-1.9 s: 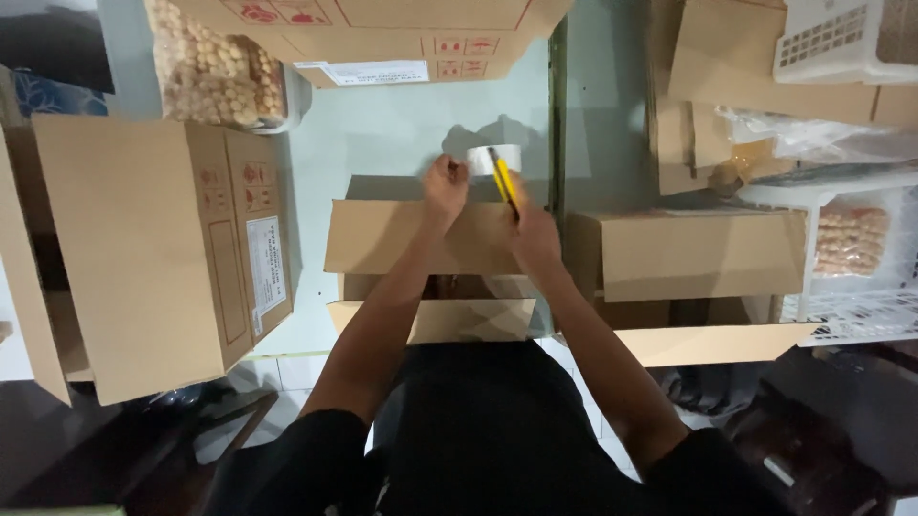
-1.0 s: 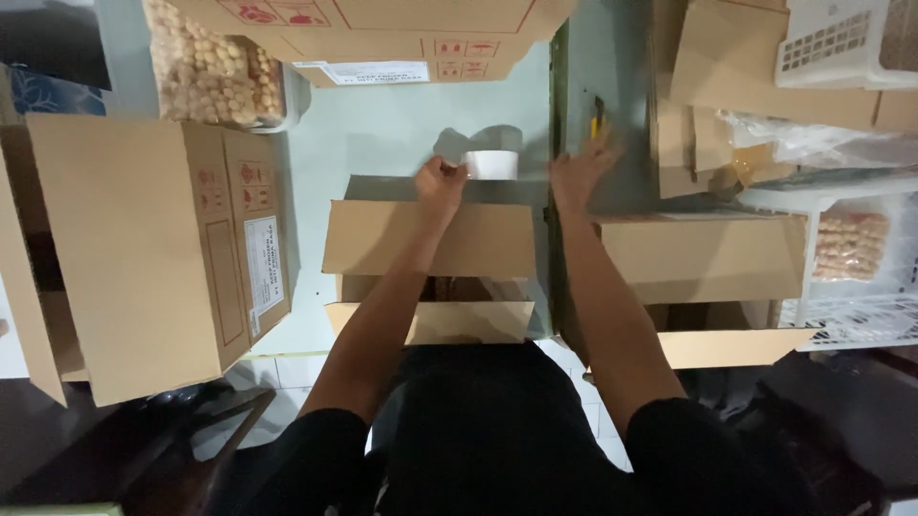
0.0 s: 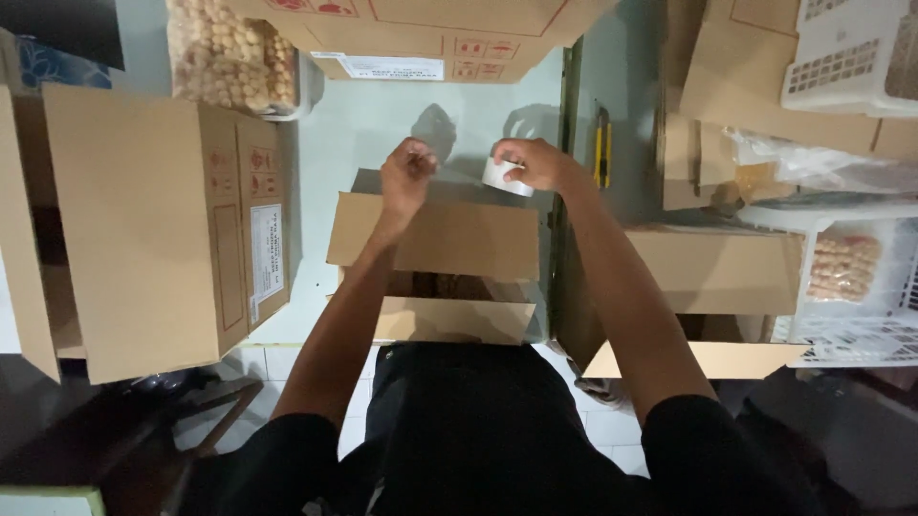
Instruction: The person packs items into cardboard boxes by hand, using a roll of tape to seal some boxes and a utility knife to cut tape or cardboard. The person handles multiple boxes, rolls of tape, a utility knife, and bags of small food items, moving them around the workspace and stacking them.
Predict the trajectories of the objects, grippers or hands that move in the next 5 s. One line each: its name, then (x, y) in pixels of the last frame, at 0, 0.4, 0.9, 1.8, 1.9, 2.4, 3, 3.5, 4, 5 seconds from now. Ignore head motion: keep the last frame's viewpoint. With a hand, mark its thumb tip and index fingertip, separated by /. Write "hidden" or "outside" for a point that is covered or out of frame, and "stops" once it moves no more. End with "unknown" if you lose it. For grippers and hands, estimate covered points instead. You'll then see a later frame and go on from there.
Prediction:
roll of clear tape: (508, 175) (510, 175) (528, 171) (409, 312) (403, 316) (357, 329) (354, 341) (365, 340) (336, 354) (401, 350)
left hand: (434, 153)/(426, 153) (321, 276)/(325, 282) (293, 336)/(288, 347) (403, 317)/(393, 291) (391, 317)/(388, 302) (332, 324)/(329, 321) (329, 329)/(330, 334) (334, 331)/(337, 343) (321, 345)/(312, 346) (355, 329)/(357, 334)
right hand: (502, 175)/(496, 162) (503, 177)/(501, 161) (527, 177)/(534, 166) (410, 330)/(408, 296) (394, 339)/(389, 307) (351, 352)/(334, 313) (335, 371)/(322, 312) (347, 364)/(341, 304) (323, 368)/(300, 328) (377, 390)/(369, 330)

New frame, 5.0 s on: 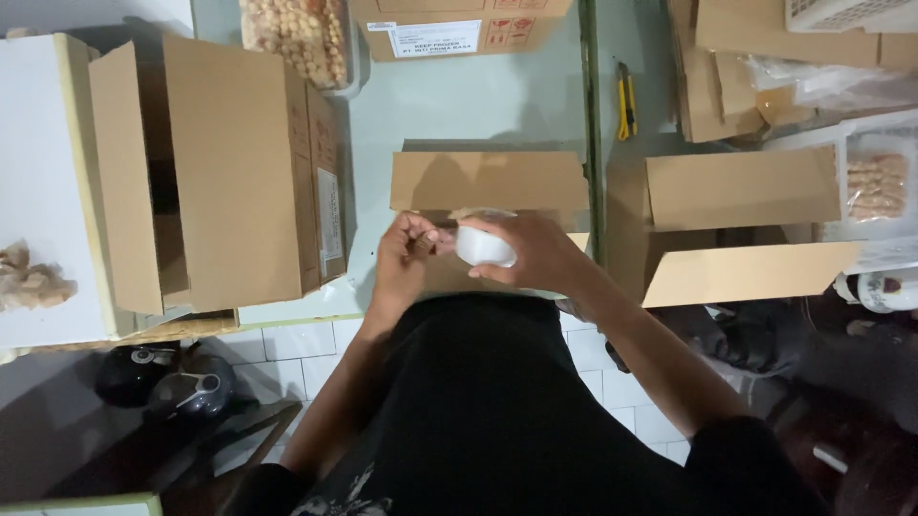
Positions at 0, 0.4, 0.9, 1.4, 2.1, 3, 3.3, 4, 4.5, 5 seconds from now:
roll of clear tape: (486, 241) (493, 244) (506, 244) (531, 246) (630, 225) (589, 108) (559, 95) (572, 93) stops
left hand: (439, 232)/(441, 235) (418, 233)/(419, 234) (389, 225)/(394, 225) (381, 240)/(373, 239) (362, 226)/(354, 225) (336, 122)/(329, 124) (369, 108)/(359, 105) (365, 138)/(358, 138) (345, 131)/(346, 130) (353, 139)/(349, 135)
right hand: (469, 276)/(456, 220) (476, 280)/(466, 215) (493, 270)/(474, 217) (515, 263)/(505, 216) (623, 220)/(617, 204) (580, 104)/(579, 98) (550, 100)/(551, 97) (554, 110)/(551, 104) (555, 104)/(550, 99) (550, 100)/(550, 90)

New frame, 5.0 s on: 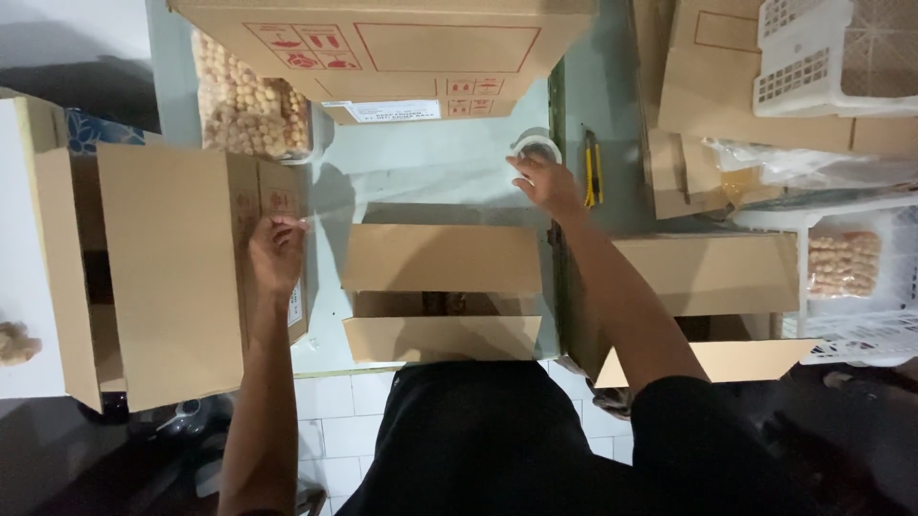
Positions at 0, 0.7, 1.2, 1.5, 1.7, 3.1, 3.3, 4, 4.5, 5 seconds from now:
yellow utility knife: (591, 169) (593, 156) (516, 199) (516, 173) (517, 195) (587, 192) (587, 192) (587, 192) (587, 192) (576, 182)
left hand: (304, 224)/(299, 222) (295, 226)/(294, 227) (299, 228)/(295, 226) (300, 231)/(298, 231) (298, 235)/(295, 234) (291, 230)/(290, 231) (287, 234)/(291, 238) (295, 237)/(300, 240) (300, 215)/(302, 215) (299, 205)/(303, 205)
right hand: (511, 178)/(512, 166) (586, 163)/(598, 160) (514, 203)/(516, 189) (520, 186)/(521, 172) (521, 201)/(522, 190) (505, 188)/(506, 177) (495, 186)/(514, 195) (507, 187)/(513, 187) (524, 182)/(516, 167) (559, 151)/(570, 144)

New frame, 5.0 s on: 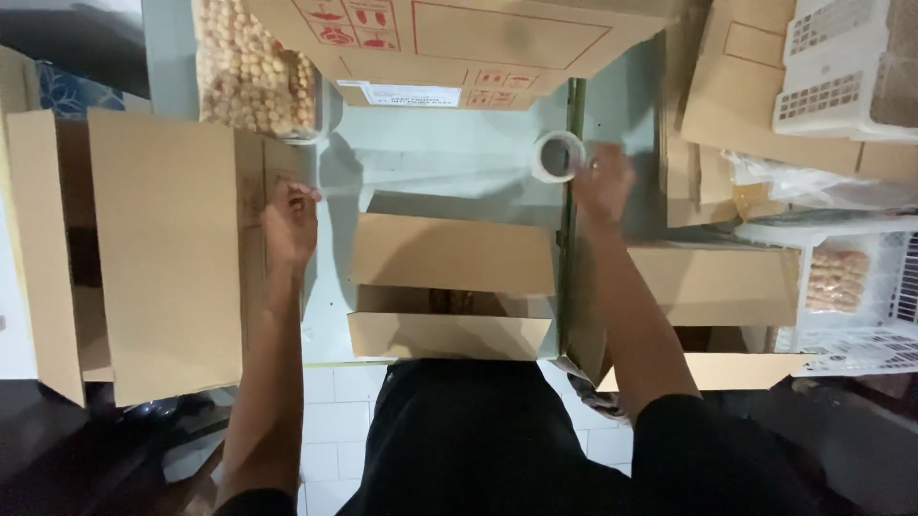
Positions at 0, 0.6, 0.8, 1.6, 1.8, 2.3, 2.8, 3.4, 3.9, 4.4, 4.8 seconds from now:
roll of clear tape: (558, 156) (558, 156) (558, 156) (558, 156) (552, 143) (555, 183) (546, 354) (513, 398) (506, 396) (493, 404) (494, 389)
yellow utility knife: (589, 186) (577, 170) (540, 194) (534, 183) (539, 166) (580, 179) (579, 336) (529, 389) (528, 390) (514, 403) (501, 387)
left hand: (306, 192)/(310, 193) (308, 192)/(310, 192) (310, 194)/(311, 193) (309, 195)/(308, 194) (310, 194)/(307, 192) (285, 205)/(282, 202) (193, 269)/(179, 268) (257, 382)/(251, 382) (260, 430)/(254, 435) (258, 413)/(255, 419) (248, 424)/(248, 427)
right hand: (578, 154)/(590, 147) (576, 169)/(583, 158) (541, 200)/(539, 189) (529, 201)/(538, 178) (541, 177)/(545, 155) (571, 195)/(577, 166) (562, 347)/(548, 331) (518, 389)/(512, 371) (530, 381)/(513, 360) (496, 404)/(509, 390) (499, 384)/(508, 390)

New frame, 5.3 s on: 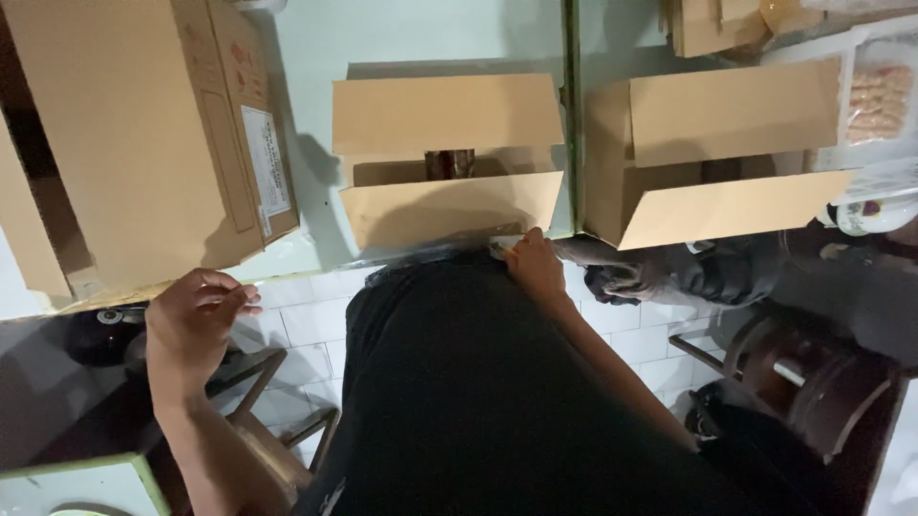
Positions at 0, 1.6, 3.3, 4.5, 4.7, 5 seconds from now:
roll of clear tape: (505, 247) (515, 246) outside stops
yellow utility knife: (509, 251) (542, 231) outside stops
long strip of clear tape: hidden hidden hidden (304, 62) (213, 55) (316, 82)
right hand: (510, 251)/(519, 257) (524, 261)/(541, 218) (457, 139)/(459, 68) (394, 150)/(391, 123) (490, 125)/(503, 88) (627, 109)/(633, 88)

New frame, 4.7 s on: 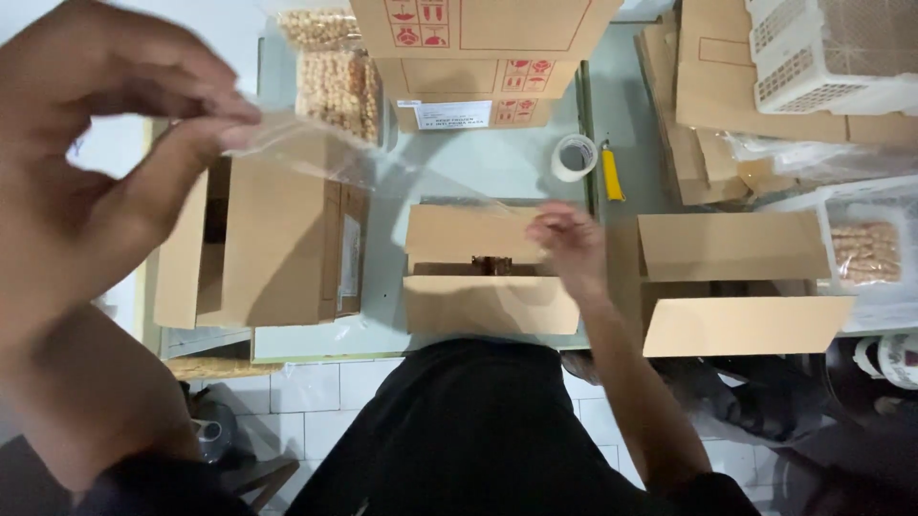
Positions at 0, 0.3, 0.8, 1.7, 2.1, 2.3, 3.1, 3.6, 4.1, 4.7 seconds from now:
long strip of clear tape: (394, 169) (437, 188) (459, 214) (471, 213) (505, 184) (514, 182) (518, 194) (525, 193) (525, 200) (520, 225)
left hand: (244, 110)/(229, 80) (249, 178)/(231, 128) (293, 215)/(256, 190) (275, 204)/(239, 201) (310, 208)/(310, 210) (314, 209)/(306, 198) (345, 207)/(334, 191) (352, 209)/(333, 190) (345, 210)/(332, 201) (352, 236)/(352, 238)
right hand: (532, 234)/(542, 209) (627, 224)/(630, 210) (644, 220)/(642, 208) (676, 206)/(683, 199) (731, 192)/(735, 188) (747, 188)/(753, 189) (701, 194)/(720, 177) (700, 184)/(725, 168) (709, 188)/(732, 177) (691, 210)/(707, 202)

